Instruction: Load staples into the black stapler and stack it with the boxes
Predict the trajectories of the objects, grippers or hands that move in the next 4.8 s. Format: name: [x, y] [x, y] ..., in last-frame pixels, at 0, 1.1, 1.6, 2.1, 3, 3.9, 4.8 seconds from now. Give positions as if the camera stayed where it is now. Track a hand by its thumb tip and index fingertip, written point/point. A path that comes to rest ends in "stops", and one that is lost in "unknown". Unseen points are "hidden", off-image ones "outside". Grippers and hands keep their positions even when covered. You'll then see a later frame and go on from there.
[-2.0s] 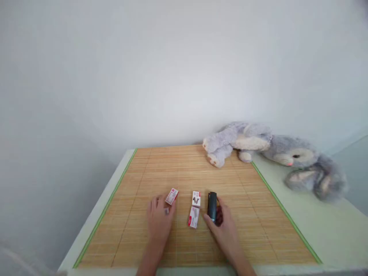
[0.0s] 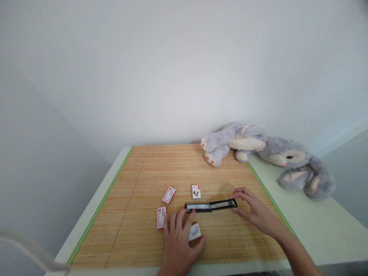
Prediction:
white and red staple box: [194, 232] [198, 229] [200, 227] [197, 227] [189, 229] [195, 227] [193, 226]
left hand: [198, 237]/[195, 211] [195, 238]/[196, 223] [183, 233]/[185, 222] [189, 237]/[191, 215] [183, 233]/[186, 223] [182, 234]/[186, 223] [191, 234]/[190, 215]
right hand: [236, 208]/[232, 199] [208, 230]/[209, 232] [211, 237]/[206, 225] [199, 216]/[196, 208] [195, 229]/[192, 230] [199, 226]/[196, 223] [209, 228]/[205, 209]

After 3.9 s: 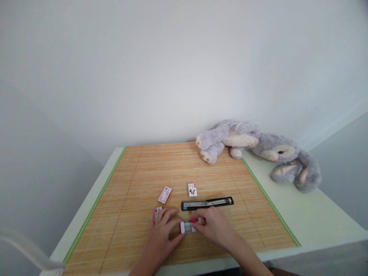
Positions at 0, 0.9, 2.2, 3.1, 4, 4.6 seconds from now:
black stapler: [207, 203] [207, 203] [191, 204] [203, 202] [184, 205] [168, 204]
white and red staple box: [192, 225] [190, 224] [191, 224] [168, 214] [167, 212] [154, 221]
small white box with a black picture: [193, 189] [193, 189] [193, 189] [193, 189] [170, 196] [156, 202]
pink-bordered staple box: [165, 195] [165, 195] [165, 195] [165, 195] [163, 195] [149, 199]
pink-bordered staple box: [157, 214] [157, 214] [157, 214] hidden [159, 210] [144, 218]
left hand: [180, 233]/[183, 222] [188, 232]/[187, 214] [190, 230]/[192, 213] [170, 212]/[166, 196] [170, 211]/[170, 196] [157, 217]/[154, 202]
right hand: [196, 224]/[193, 221] [206, 226]/[201, 207] [189, 209]/[186, 201] [204, 207]/[201, 201] [184, 209]/[185, 203] [171, 203]/[170, 196]

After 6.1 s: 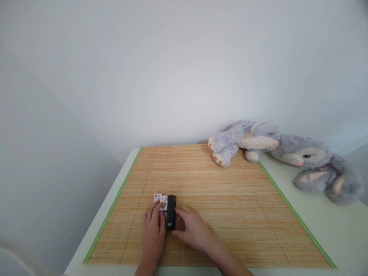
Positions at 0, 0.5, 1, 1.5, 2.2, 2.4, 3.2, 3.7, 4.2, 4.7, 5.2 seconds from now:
black stapler: [171, 212] [164, 213] stops
white and red staple box: [163, 219] [156, 218] [155, 218] [156, 216] [153, 221] stops
small white box with a black picture: [163, 203] [156, 203] stops
pink-bordered staple box: [157, 200] [151, 200] stops
left hand: [162, 214]/[164, 203] [153, 213]/[157, 203] [152, 213]/[155, 204] [152, 213]/[155, 203] [152, 212]/[154, 204] [152, 213]/[154, 203] [151, 212]/[151, 201] [204, 223]/[198, 201] [204, 219]/[197, 199] [204, 218]/[196, 199] unknown
right hand: [175, 234]/[173, 218] [166, 232]/[165, 212] [165, 233]/[165, 212] [164, 235]/[165, 212] [165, 235]/[167, 212] [165, 235]/[166, 213] [177, 233]/[175, 209] [216, 217]/[221, 197] [211, 219]/[216, 200] unknown

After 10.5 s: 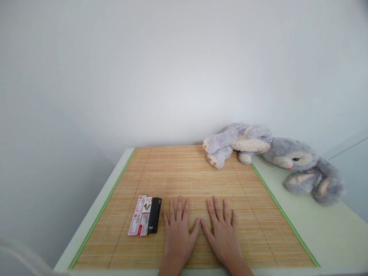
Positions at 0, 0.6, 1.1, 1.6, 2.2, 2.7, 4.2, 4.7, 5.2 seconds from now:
black stapler: [155, 215] [155, 215] [155, 215] [168, 201] [193, 200] [200, 199] [204, 198] stops
white and red staple box: [143, 224] [143, 224] [143, 224] [143, 224] [143, 224] [143, 224] [208, 227] [212, 227] [200, 228]
left hand: [195, 220]/[189, 200] [196, 219]/[189, 200] [196, 237]/[200, 218] [197, 243]/[203, 233] [194, 225]/[193, 206] [191, 223]/[190, 203] [201, 236]/[206, 215] [192, 235]/[195, 223] [192, 235]/[195, 224]

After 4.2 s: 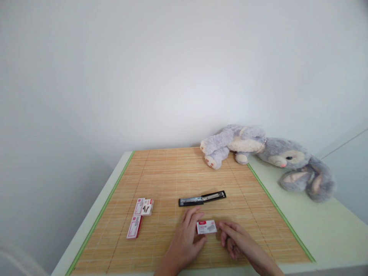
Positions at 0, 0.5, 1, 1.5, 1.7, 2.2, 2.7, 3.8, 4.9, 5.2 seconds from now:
black stapler: [202, 199] [202, 199] [202, 199] [202, 199] [202, 199] [202, 199] [204, 201] [201, 213] [195, 212] [202, 201]
white and red staple box: [206, 227] [210, 227] [198, 228] [206, 226] [208, 225] [207, 228] [204, 227] [204, 227] [204, 227] [207, 228]
left hand: [200, 237]/[204, 216] [191, 237]/[194, 224] [191, 237]/[194, 225] [192, 236]/[194, 224] [192, 236]/[194, 225] [203, 242]/[203, 226] [186, 214]/[186, 206] [188, 221]/[189, 211] [187, 219]/[188, 209] [208, 246]/[213, 226]
right hand: [220, 222]/[218, 231] [218, 235]/[212, 219] [204, 225]/[203, 229] [213, 228]/[211, 230] [219, 229]/[219, 228] [214, 238]/[208, 225] [202, 218]/[198, 216] [211, 220]/[205, 205] [197, 217]/[195, 211] [202, 205]/[202, 199]

